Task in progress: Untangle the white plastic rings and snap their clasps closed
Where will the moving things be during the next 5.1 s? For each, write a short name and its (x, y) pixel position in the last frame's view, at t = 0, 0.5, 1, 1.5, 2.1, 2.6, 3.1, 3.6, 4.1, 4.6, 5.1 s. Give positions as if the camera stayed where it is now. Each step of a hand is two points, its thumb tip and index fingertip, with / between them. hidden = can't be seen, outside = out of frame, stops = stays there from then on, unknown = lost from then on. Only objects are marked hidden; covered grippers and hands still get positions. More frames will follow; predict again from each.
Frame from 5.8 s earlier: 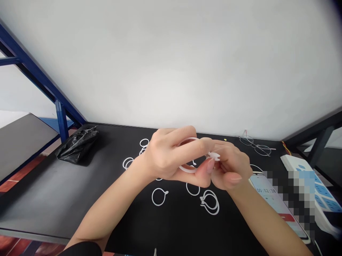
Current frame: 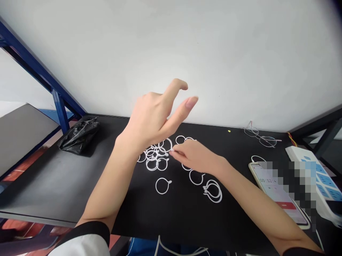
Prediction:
white plastic clasp ring: (166, 146) (159, 151) (159, 151) (159, 151) (159, 151) (159, 151) hidden hidden hidden hidden hidden
white plastic clasp ring: (162, 186) (162, 186) (162, 190) (146, 184) stops
white plastic clasp ring: (162, 164) (161, 163) (162, 175) (168, 175) stops
white plastic clasp ring: (189, 140) (189, 140) (189, 140) (189, 140) (189, 141) (188, 141) (197, 133) (208, 137) (209, 139) (212, 138) (217, 136)
left hand: (196, 99)/(189, 95) (204, 108)/(191, 114) (203, 107)/(190, 115) (202, 107)/(188, 116) (203, 108)/(188, 119) (200, 111)/(190, 116) (215, 167)/(206, 132) (222, 167)/(208, 146) (219, 162)/(209, 150) (223, 166)/(213, 150) (224, 166)/(215, 152)
right hand: (172, 151)/(186, 158) (165, 159)/(171, 161) (172, 185)/(175, 185) (178, 149)/(181, 154) (186, 140)/(190, 145) (187, 139)/(192, 144) (207, 143)/(205, 144) (217, 148)/(216, 147) (225, 149)/(221, 151) (227, 147)/(225, 152) (228, 149)/(223, 155)

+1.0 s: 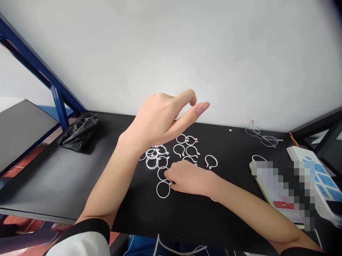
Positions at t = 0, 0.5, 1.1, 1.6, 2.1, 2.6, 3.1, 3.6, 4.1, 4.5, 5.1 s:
white plastic clasp ring: (163, 189) (147, 182) stops
white plastic clasp ring: (190, 140) (190, 140) (191, 139) (190, 139) (211, 126) hidden hidden hidden hidden hidden hidden
left hand: (208, 104)/(193, 113) (207, 104)/(191, 114) (207, 105)/(191, 116) (204, 109)/(193, 114) (219, 167)/(209, 131) (227, 167)/(211, 146) (223, 162)/(212, 149) (228, 166)/(217, 149) (229, 166)/(219, 152) (235, 164)/(218, 151) (237, 160)/(217, 148)
right hand: (173, 184)/(176, 184) (179, 147)/(183, 153) (187, 139)/(191, 143) (188, 138)/(193, 143) (210, 142)/(208, 143) (221, 148)/(220, 146) (229, 148)/(225, 150) (232, 146)/(230, 151) (233, 148)/(228, 155) (235, 146)/(231, 152) (244, 146)/(240, 152)

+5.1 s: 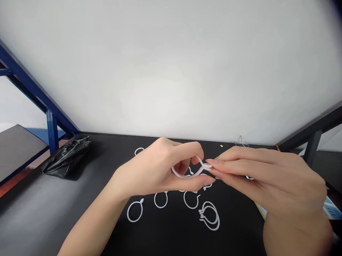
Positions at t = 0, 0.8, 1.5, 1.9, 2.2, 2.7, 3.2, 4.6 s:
left hand: (211, 182)/(196, 171) (207, 181)/(194, 170) (206, 176)/(192, 168) (206, 175)/(192, 169) (207, 175)/(191, 170) (208, 176)/(191, 169) (208, 176)/(192, 169) (213, 184)/(198, 168)

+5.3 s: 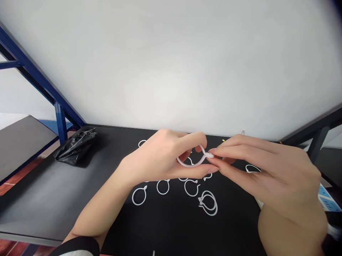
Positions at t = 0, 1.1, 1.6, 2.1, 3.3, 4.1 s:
white plastic clasp ring: (191, 154) (189, 155) (149, 173) (147, 178) (147, 178) hidden
white plastic clasp ring: hidden hidden (185, 154) (185, 154) (185, 148) (204, 164)
left hand: (214, 169)/(199, 155) (219, 172)/(202, 151) (178, 107)/(173, 111) (180, 110)/(174, 117) (191, 124)/(185, 130) (236, 191)/(207, 154)
right hand: (216, 155)/(214, 160) (211, 154)/(209, 159) (160, 172)/(165, 178) (159, 173)/(167, 182) (191, 150)/(192, 151) (223, 157)/(219, 162)

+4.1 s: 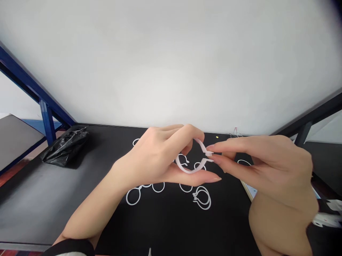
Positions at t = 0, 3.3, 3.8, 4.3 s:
white plastic clasp ring: (191, 156) hidden hidden (210, 228)

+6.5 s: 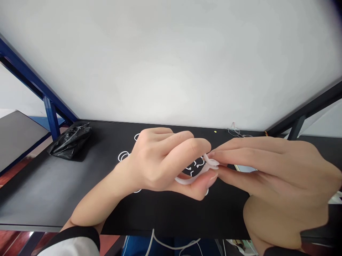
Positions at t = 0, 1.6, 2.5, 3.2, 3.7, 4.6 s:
white plastic clasp ring: (190, 168) (186, 166) (186, 163) (187, 162) (187, 163) (172, 142)
left hand: (204, 161)/(203, 159) (201, 161)/(199, 159) (203, 161)/(200, 158) (202, 161)/(200, 158) (203, 162)/(200, 160) (197, 153)/(181, 139)

